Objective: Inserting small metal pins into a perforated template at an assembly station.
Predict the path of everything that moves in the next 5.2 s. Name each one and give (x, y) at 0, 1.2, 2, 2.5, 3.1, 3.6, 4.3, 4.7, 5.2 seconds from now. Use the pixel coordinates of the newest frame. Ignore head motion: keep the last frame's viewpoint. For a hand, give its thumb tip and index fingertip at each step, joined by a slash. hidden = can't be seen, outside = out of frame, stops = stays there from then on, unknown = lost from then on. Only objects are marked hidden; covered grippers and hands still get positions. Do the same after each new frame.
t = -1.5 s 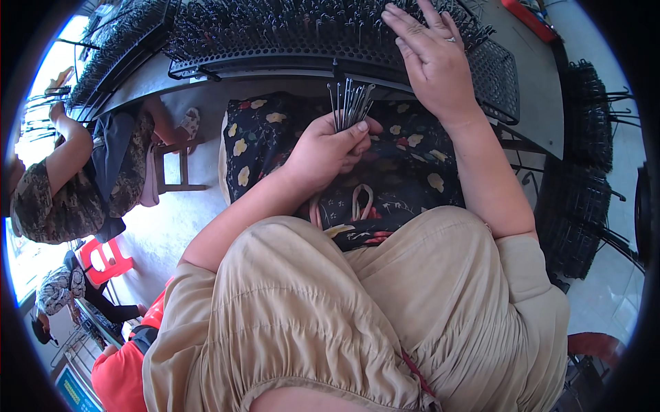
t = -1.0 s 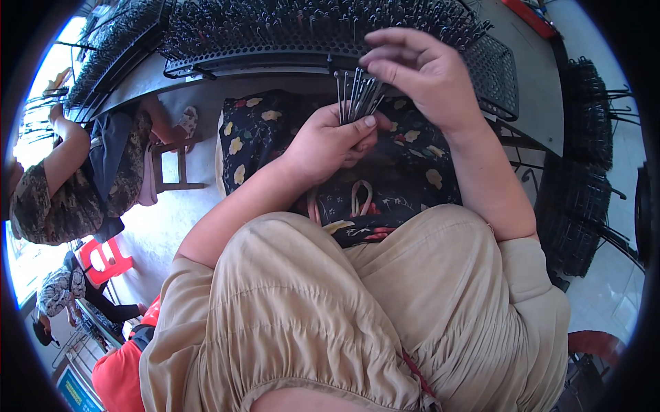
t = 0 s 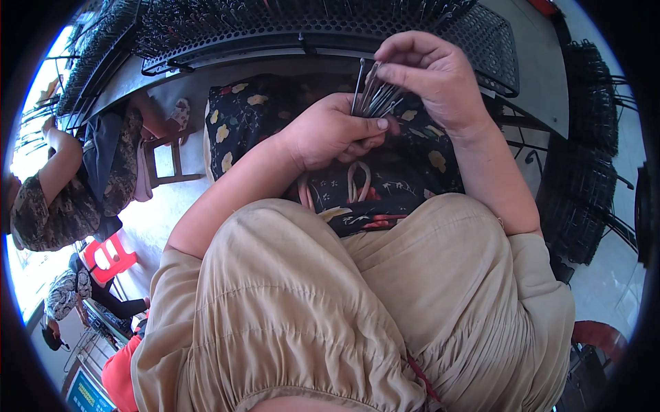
bundle of metal pins: (372, 99) (367, 95) (368, 110) (374, 98) (362, 88) (356, 75) (358, 65) (354, 67) (355, 71)
hooked metal pin: (371, 78) (394, 13) hidden hidden hidden hidden hidden hidden hidden
hooked metal pin: hidden hidden (357, 90) (433, 19) outside hidden hidden hidden hidden
hooked metal pin: hidden hidden hidden hidden hidden hidden (383, 62) (378, 64) (444, 24)
left hand: (385, 123)/(392, 130) (375, 117)/(383, 127) (387, 126)/(390, 135) (377, 121)/(384, 129) (368, 109)/(375, 117) (364, 95)/(377, 101) (363, 86)/(372, 84) (362, 85)/(369, 84) (359, 89)/(365, 93)
right hand: (385, 69)/(378, 51) outside (358, 94)/(339, 57) (455, 13)/outside (413, 2)/outside (427, 7)/outside (389, 54)/(390, 42) (383, 58)/(384, 38) (477, 18)/(482, 5)

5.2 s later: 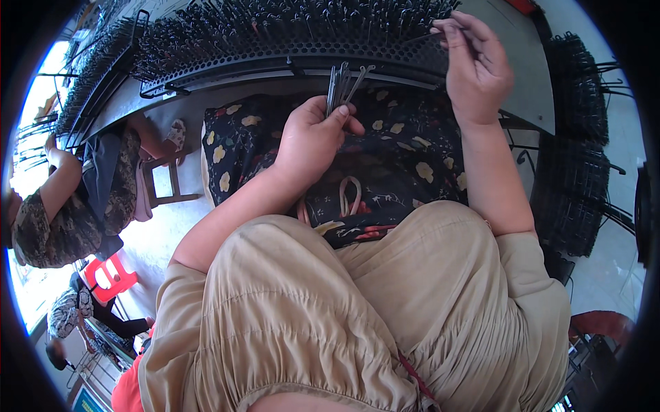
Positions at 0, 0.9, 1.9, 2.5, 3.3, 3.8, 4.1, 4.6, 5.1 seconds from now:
bundle of metal pins: (340, 90) (335, 92) (335, 84) (334, 87) (339, 84) (352, 93) (346, 94) (308, 83) (268, 99)
hooked metal pin: (421, 37) (404, 26) hidden hidden hidden hidden hidden hidden hidden
hooked metal pin: hidden hidden (364, 81) (434, 30) hidden hidden hidden hidden hidden
hooked metal pin: hidden hidden hidden (360, 83) (369, 78) (442, 39) (420, 40) hidden hidden
hooked metal pin: hidden hidden hidden hidden hidden (370, 90) (373, 97) (350, 78) (232, 36)
left hand: (345, 107)/(351, 110) (343, 108)/(347, 111) (348, 98)/(351, 99) (346, 103)/(346, 104) (346, 100)/(354, 103) (355, 110)/(365, 108) (352, 112)/(361, 111) (315, 101)/(331, 103) (274, 112)/(282, 111)
right hand: (452, 28)/(456, 14) (422, 22)/(412, 2) (362, 89)/(361, 86) (429, 31)/(457, 22) (397, 64)/(396, 47) (452, 28)/(474, 20) (432, 32)/(435, 30) (360, 46)/(360, 29) (240, 16)/(238, 4)

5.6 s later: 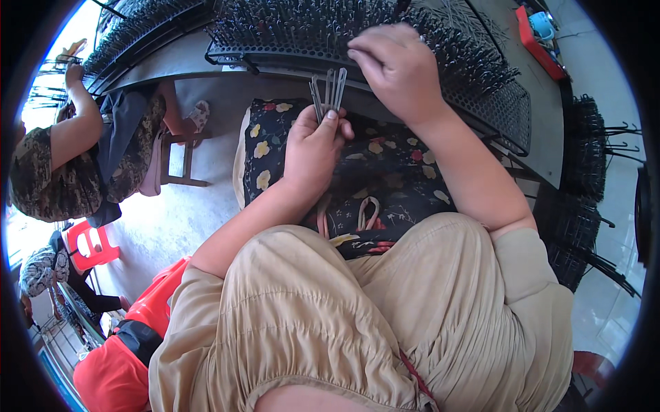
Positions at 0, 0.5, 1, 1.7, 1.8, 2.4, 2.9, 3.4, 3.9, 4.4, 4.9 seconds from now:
bundle of metal pins: (329, 95) (334, 93) (337, 96) (334, 94) (334, 95) (339, 97) (340, 97) (349, 101) stops
hooked metal pin: hidden (349, 86) (372, 34) hidden hidden hidden hidden hidden hidden hidden hidden
hooked metal pins: hidden hidden hidden (366, 81) (385, 52) (378, 48) (376, 49) hidden hidden hidden hidden
hooked metal pin: hidden hidden hidden (345, 85) (344, 88) (349, 90) (352, 89) (408, 54) (405, 56) (390, 37) hidden
left hand: (335, 112)/(344, 113) (337, 108)/(347, 108) (340, 109)/(347, 111) (344, 108)/(356, 107) (342, 109)/(354, 109) (345, 111)/(355, 111) (346, 111)/(359, 111) (359, 116)/(371, 120) stops
right hand: (357, 50)/(350, 42) (359, 76)/(355, 55) (372, 35)/(373, 20) (390, 52)/(390, 41) (409, 41)/(411, 30) (392, 39)/(390, 30) (380, 52)/(374, 38) (440, 41)/(440, 34) (433, 48)/(429, 41) (403, 37)/(397, 23) (398, 44)/(393, 31)

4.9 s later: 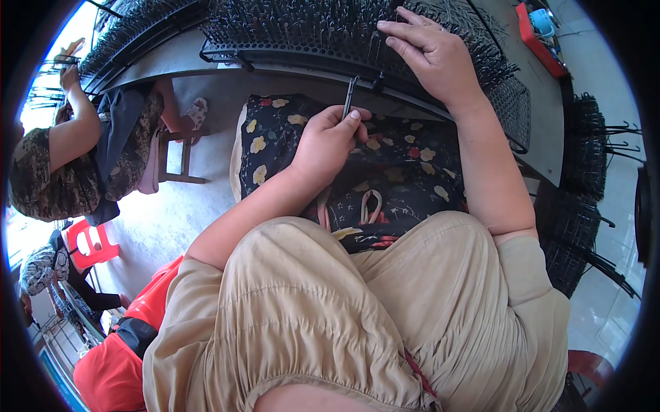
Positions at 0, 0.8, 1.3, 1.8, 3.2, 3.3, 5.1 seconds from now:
bundle of metal pins: (349, 99) (371, 98) (385, 106) (395, 114) (386, 116) (386, 116) (389, 102)
hooked metal pins: hidden hidden hidden (408, 91) (401, 56) (400, 56) hidden
hooked metal pin: hidden hidden hidden hidden (389, 108) (388, 108) (444, 50)
left hand: (356, 113)/(368, 117) (371, 116)/(381, 116) (373, 120)/(381, 118) (378, 125)/(388, 136) (373, 128)/(376, 138) (373, 128)/(376, 137) (377, 124)/(386, 131)
right hand: (393, 39)/(388, 26) (378, 91)/(372, 79) (401, 85)/(397, 81) (434, 65)/(426, 59) (412, 49)/(407, 33) (408, 49)/(403, 33) (444, 51)/(451, 33)

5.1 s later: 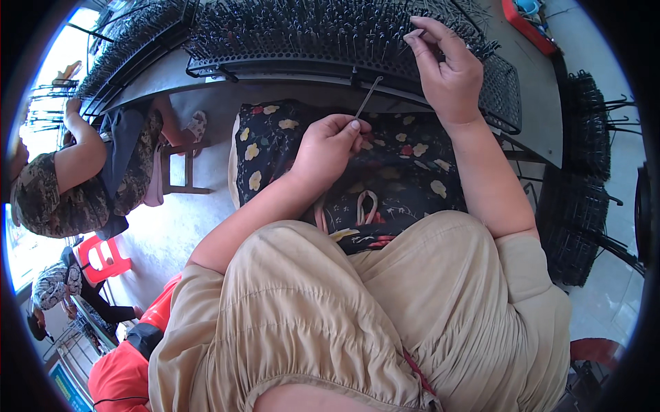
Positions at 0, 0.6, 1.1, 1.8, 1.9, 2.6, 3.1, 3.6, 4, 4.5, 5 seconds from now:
pile of loose metal pins: hidden hidden hidden hidden hidden (455, 2) (455, 2) (455, 2) (393, 2) outside outside
hooked metal pin: hidden hidden (373, 90) (417, 47) (416, 48) hidden hidden hidden hidden hidden hidden
left hand: (357, 121)/(368, 127) (359, 120)/(369, 125) (358, 118)/(373, 124) (368, 124)/(369, 123) (369, 125)/(369, 124) (278, 127)/(266, 115) (247, 147)/(224, 131) (265, 133)/(234, 114) (279, 124)/(251, 106) (284, 120)/(260, 105) (280, 119)/(257, 104)
right hand: (411, 38)/(414, 18) (399, 44)/(393, 23) (399, 67)/(392, 42) (421, 44)/(432, 29) (423, 43)/(431, 30) (536, 70)/(544, 62) (489, 64)/(503, 33) (429, 14)/outside outside (321, 28)/(294, 13) outside

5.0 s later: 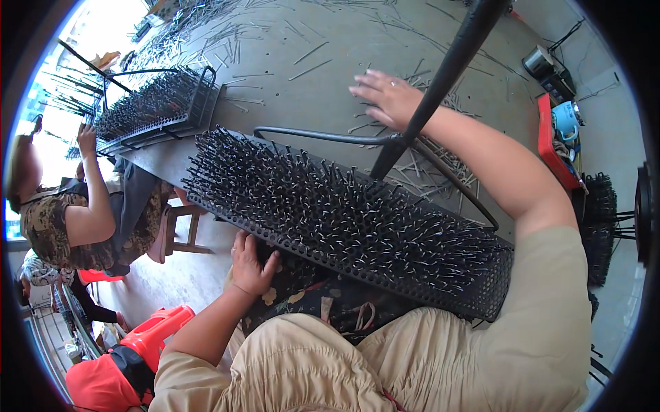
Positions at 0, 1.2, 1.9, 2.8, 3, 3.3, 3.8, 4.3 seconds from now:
pile of loose metal pins: (425, 139) (450, 153) (462, 131) (458, 146) (458, 146) (458, 146) (457, 148) (459, 136)
left hand: (275, 255)/(257, 230) (270, 257)/(255, 236) (270, 255)/(253, 234) (263, 255)/(247, 245) (267, 255)/(252, 242) (266, 254)/(251, 240) stops
right hand: (372, 111)/(354, 91) (438, 183)/(416, 175) (391, 150)/(380, 102) (398, 123)/(394, 112) (416, 83)/(413, 77) (445, 64)/(441, 58) (453, 116)/(450, 105) (459, 185)/(447, 175)

